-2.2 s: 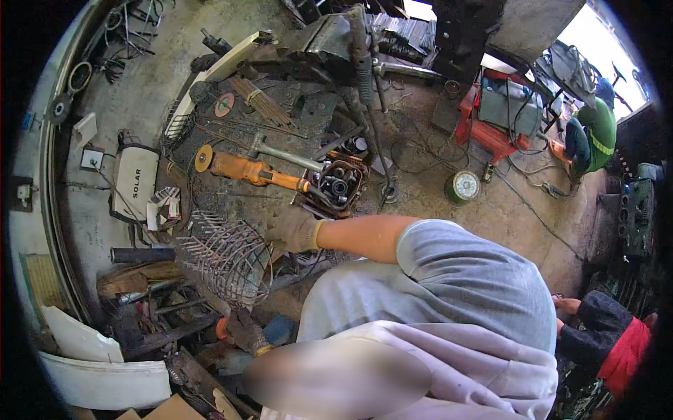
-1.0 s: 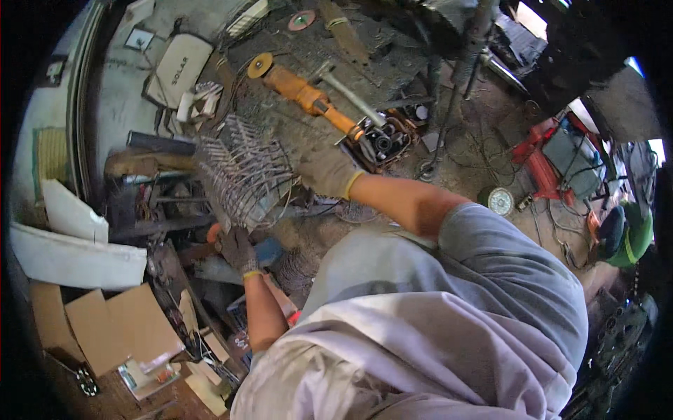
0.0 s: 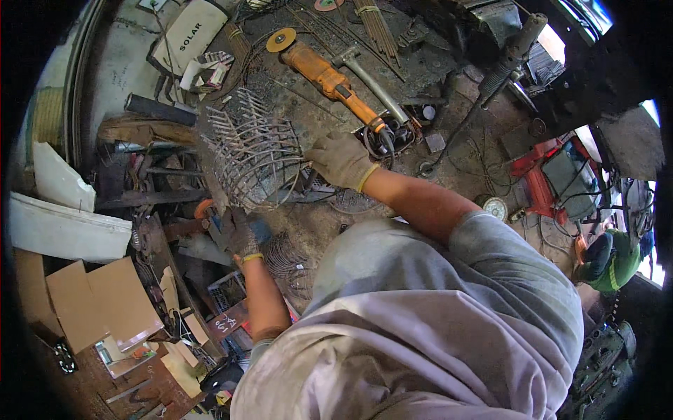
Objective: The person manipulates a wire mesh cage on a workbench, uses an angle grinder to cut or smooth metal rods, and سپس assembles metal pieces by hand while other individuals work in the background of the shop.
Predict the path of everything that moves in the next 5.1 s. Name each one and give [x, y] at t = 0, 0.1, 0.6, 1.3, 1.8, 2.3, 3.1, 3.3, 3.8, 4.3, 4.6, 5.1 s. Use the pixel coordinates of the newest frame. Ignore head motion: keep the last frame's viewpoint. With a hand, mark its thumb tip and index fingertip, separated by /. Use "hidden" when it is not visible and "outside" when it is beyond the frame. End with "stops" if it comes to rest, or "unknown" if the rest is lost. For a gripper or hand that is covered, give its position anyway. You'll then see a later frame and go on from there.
thin bent metal rod: hidden hidden hidden [271, 174] [270, 173] [266, 160] [264, 163] [265, 164] [270, 162] [347, 15] [292, 21] hidden
left hand: [237, 208]/[231, 207] [237, 208]/[230, 207] [235, 207]/[233, 207] [241, 207]/[236, 205] [241, 206]/[237, 204] [245, 208]/[238, 204] [245, 208]/[240, 204] [245, 208]/[240, 204] [248, 211]/[243, 208] [221, 202]/[215, 197] [230, 200]/[225, 198] [231, 202]/[228, 201]
right hand: [316, 165]/[311, 156] [316, 165]/[311, 155] [316, 165]/[313, 156] [316, 162]/[316, 152] [315, 155]/[319, 147] [318, 155]/[321, 145] [320, 162]/[322, 147] [317, 160]/[321, 148] [323, 156]/[326, 145] [352, 46]/[357, 48] [309, 45]/[310, 38] [361, 32]/[371, 24]

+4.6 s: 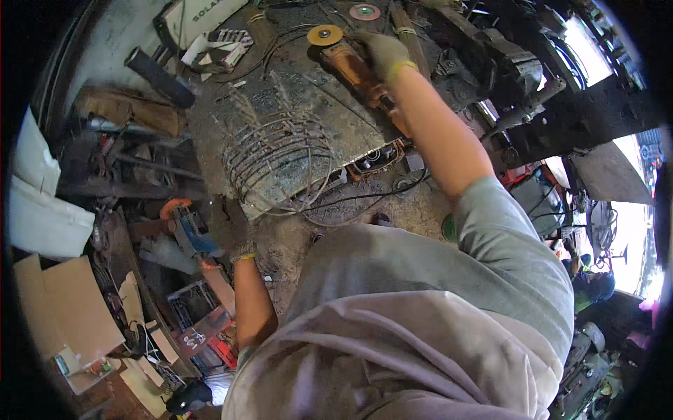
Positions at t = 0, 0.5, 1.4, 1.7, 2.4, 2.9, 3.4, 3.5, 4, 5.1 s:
thin metal rod: hidden hidden [414, 46] [439, 97] [392, 201] [328, 183] [304, 198] [304, 195] hidden [381, 98]
thin metal rod: hidden hidden hidden hidden hidden hidden [386, 46] [391, 48] [430, 89] [373, 97]
left hand: [229, 201]/[219, 198] [232, 203]/[224, 202] [229, 201]/[218, 198] [227, 201]/[217, 199] [309, 243]/[308, 229] [330, 212]/[326, 199] [325, 231]/[321, 222] [321, 228]/[316, 217] [359, 116]/[367, 118] [383, 81]/[378, 70]
right hand: [356, 49]/[355, 42] [401, 51]/[408, 46] [411, 64]/[415, 65] [444, 105]/[434, 101] [412, 242]/[409, 231] [414, 99]/[414, 100] [404, 84]/[406, 87] [410, 83]/[413, 86] [447, 111]/[427, 107] [421, 163]/[412, 167]

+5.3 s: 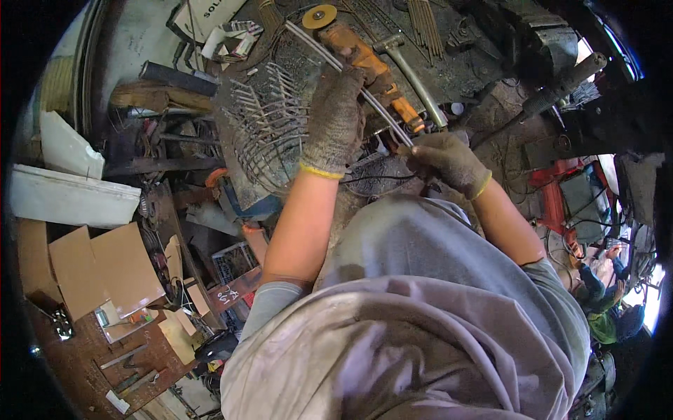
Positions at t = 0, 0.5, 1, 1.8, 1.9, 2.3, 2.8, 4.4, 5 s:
thin metal rod: [352, 81] [346, 84] [275, 130] [253, 182] [252, 185] [240, 191] [237, 197] [238, 201] [228, 214]
thin metal rod: [357, 80] [351, 85] [444, 38] [435, 37] [431, 38] [430, 32] [434, 26] hidden hidden
left hand: [356, 67]/[356, 53] [346, 65]/[351, 62] [272, 108]/[271, 94] [256, 179]/[253, 160] [256, 181]/[251, 161] [244, 189]/[236, 168] [235, 190]/[235, 172] [238, 197]/[239, 177] [238, 214]/[233, 197]
right hand: [412, 152]/[404, 156] [402, 161]/[406, 169] [459, 73]/[459, 71] [436, 74]/[446, 79] [435, 79]/[446, 85] [434, 78]/[431, 82] [450, 66]/[457, 75] [439, 38]/[445, 40] [416, 34]/[424, 31]

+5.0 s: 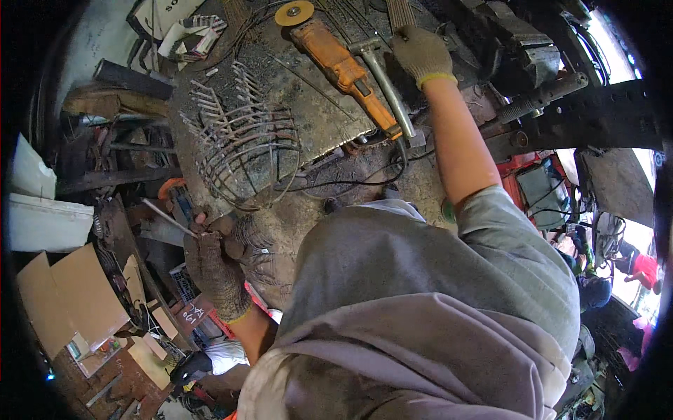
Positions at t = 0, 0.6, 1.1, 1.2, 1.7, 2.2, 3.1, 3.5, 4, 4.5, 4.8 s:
thin metal rod: [195, 235] [197, 243] [204, 230] [205, 227] [207, 222] [207, 218] [279, 123] [276, 123] [270, 112] stops
thin metal rod: hidden outside outside outside outside outside [289, 127] [289, 137] [275, 119] [278, 117] [281, 121]
left hand: [206, 234]/[199, 214] [214, 241]/[201, 223] [216, 228]/[210, 211] [216, 226]/[213, 209] [220, 223]/[215, 205] [220, 215]/[220, 194] [253, 82]/[263, 71] [244, 90]/[253, 74] [243, 91]/[258, 73] [243, 89]/[260, 73] [241, 84]/[254, 66]
right hand: [396, 37]/[403, 35] [358, 26]/[363, 22] [370, 11]/[378, 12] [374, 11]/[381, 12] [372, 21]/[364, 23] [375, 39]/[363, 36] [341, 163]/[329, 158] [342, 175]/[321, 171] [335, 171]/[317, 169] [331, 167]/[313, 165] [335, 155]/[316, 167]

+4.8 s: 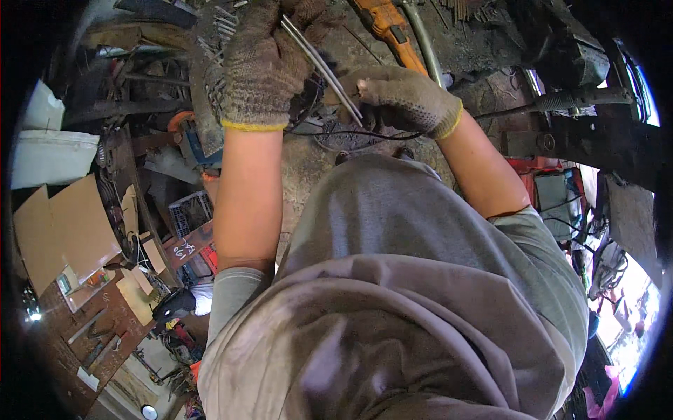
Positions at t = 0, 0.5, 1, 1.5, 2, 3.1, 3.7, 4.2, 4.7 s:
thin metal rod: [294, 37] [294, 34] [286, 34] [223, 109] [217, 126] [238, 119] [315, 56] [306, 50] [299, 53]
thin metal rod: [300, 35] [300, 32] [294, 29] [435, 11] [430, 16] [433, 2] stops
thin metal rod: [361, 42] [361, 42] [361, 42] [361, 42] [361, 42] [335, 28] [326, 51] [323, 52] [317, 52]
left hand: [264, 1]/outside [279, 9]/outside [280, 14]/[282, 1] [206, 79]/[206, 64] [207, 110]/[212, 92] [230, 98]/[236, 80] [296, 33]/[314, 26] [279, 25]/[295, 16] [257, 18]/[275, 6]
right hand: [356, 89]/[332, 100] [351, 112]/[337, 108] [349, 110]/[340, 104] [451, 62]/[449, 58] [446, 47]/[450, 46] [365, 56]/[365, 52] [364, 100]/[351, 79] [368, 117]/[355, 105] [369, 102]/[348, 119]

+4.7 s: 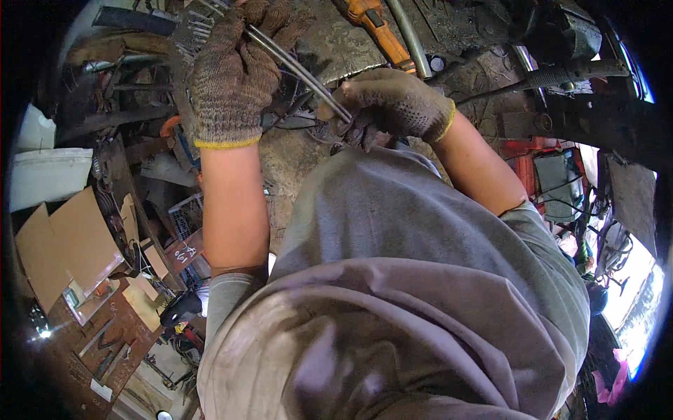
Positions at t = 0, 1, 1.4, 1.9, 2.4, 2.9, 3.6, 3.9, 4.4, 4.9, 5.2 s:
thin metal rod: [268, 47] [253, 30] [254, 23] [290, 63] [298, 92] [299, 95] [301, 110] [303, 107] [300, 103] [317, 106] [311, 103]
thin metal rod: [273, 44] [177, 8] outside outside [343, 45] [326, 68] [326, 82] [328, 84] [323, 87] [273, 96] [153, 157]
left hand: [222, 19]/[239, 4] [251, 8]/outside [276, 22]/[283, 23] [307, 81]/[307, 85] [306, 108]/[305, 115] [309, 116]/[313, 123] [311, 118]/[305, 110] [314, 128]/[308, 127] [311, 122]/[316, 125] [322, 130]/[325, 127] [314, 131]/[317, 132]
right hand: [343, 89]/[325, 109] [335, 104]/[331, 107] [333, 98]/[327, 85] [307, 22]/[314, 31] [325, 58]/[327, 56] [338, 79]/[324, 70] [337, 79]/[329, 79] [334, 79]/[334, 78] [333, 84]/[324, 79] [353, 62]/[346, 52] [364, 43]/[351, 36]

